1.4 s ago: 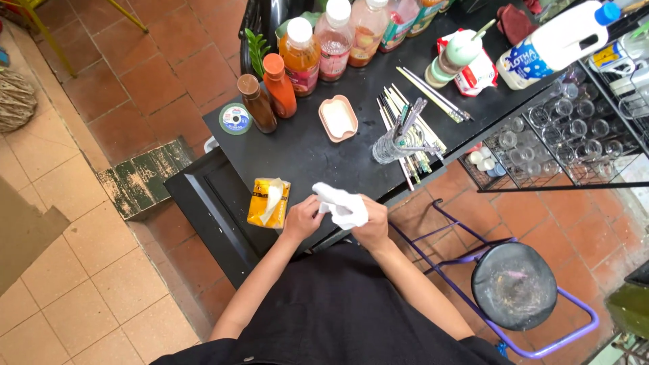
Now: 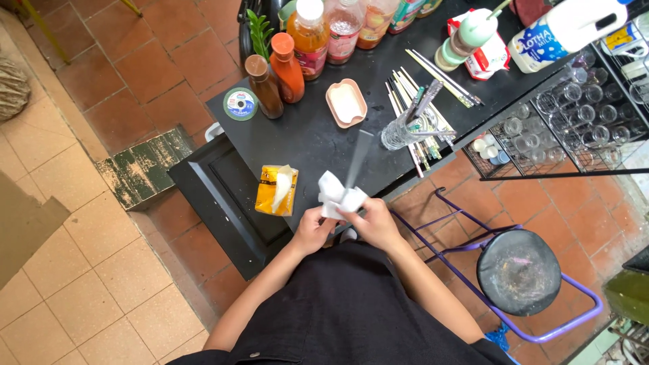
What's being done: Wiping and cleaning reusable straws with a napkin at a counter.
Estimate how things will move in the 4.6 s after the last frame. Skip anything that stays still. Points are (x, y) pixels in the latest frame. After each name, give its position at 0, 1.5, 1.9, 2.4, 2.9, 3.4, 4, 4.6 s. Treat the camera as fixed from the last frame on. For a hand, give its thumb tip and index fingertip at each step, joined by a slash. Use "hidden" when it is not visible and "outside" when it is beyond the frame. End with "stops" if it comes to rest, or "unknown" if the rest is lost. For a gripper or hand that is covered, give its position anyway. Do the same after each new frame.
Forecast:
white paper napkin: (340, 197) (373, 174) (401, 178) (356, 188) (362, 190) (409, 179) (545, 191) (539, 195)
pale blue reusable straw: (356, 165) (378, 189) (349, 199) (371, 193) (374, 200) (368, 202) (379, 43) (399, 79)
left hand: (337, 217)/(343, 219) (311, 204)/(312, 194) (295, 210)/(299, 201) (303, 218)/(307, 207) (300, 223)/(307, 216) (310, 220)/(313, 217) (378, 94)/(378, 92) (393, 62)/(394, 61)
right hand: (342, 211)/(339, 207) (388, 180)/(383, 173) (405, 180)/(404, 169) (360, 195)/(359, 185) (366, 199)/(366, 187) (409, 184)/(411, 177) (555, 193)/(553, 184) (542, 196)/(542, 191)

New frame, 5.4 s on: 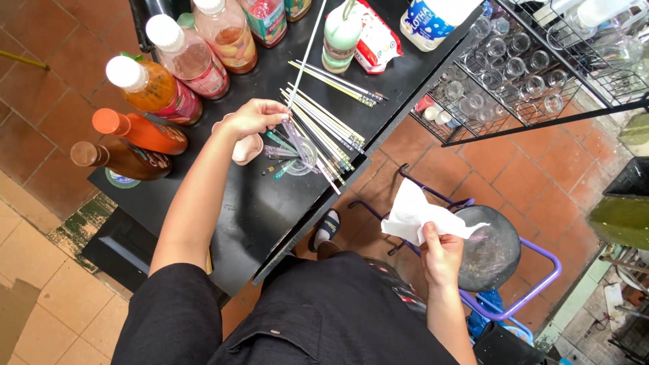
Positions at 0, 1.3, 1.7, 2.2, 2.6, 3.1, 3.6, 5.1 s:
white paper napkin: (423, 216) (379, 198) (361, 207) (273, 253) (221, 248) (196, 280) (200, 277) (203, 292)
pale blue reusable straw: (307, 53) (335, 84) stops
black reusable straw: (280, 166) (304, 168) (285, 190) (273, 242) (232, 260) hidden hidden hidden
left hand: (285, 120)/(290, 115) (302, 184)/(293, 159) (264, 194)/(264, 186) (194, 298)/(201, 293) (220, 289)/(222, 278) (235, 256)/(232, 248) (230, 257)/(225, 258) (234, 259)/(232, 247)
right hand: (430, 224)/(429, 213) (385, 201)/(380, 192) (365, 211)/(360, 202) (288, 255)/(274, 235) (228, 258)/(224, 249) (200, 289)/(191, 279) (206, 285)/(198, 276) (211, 295)/(206, 289)

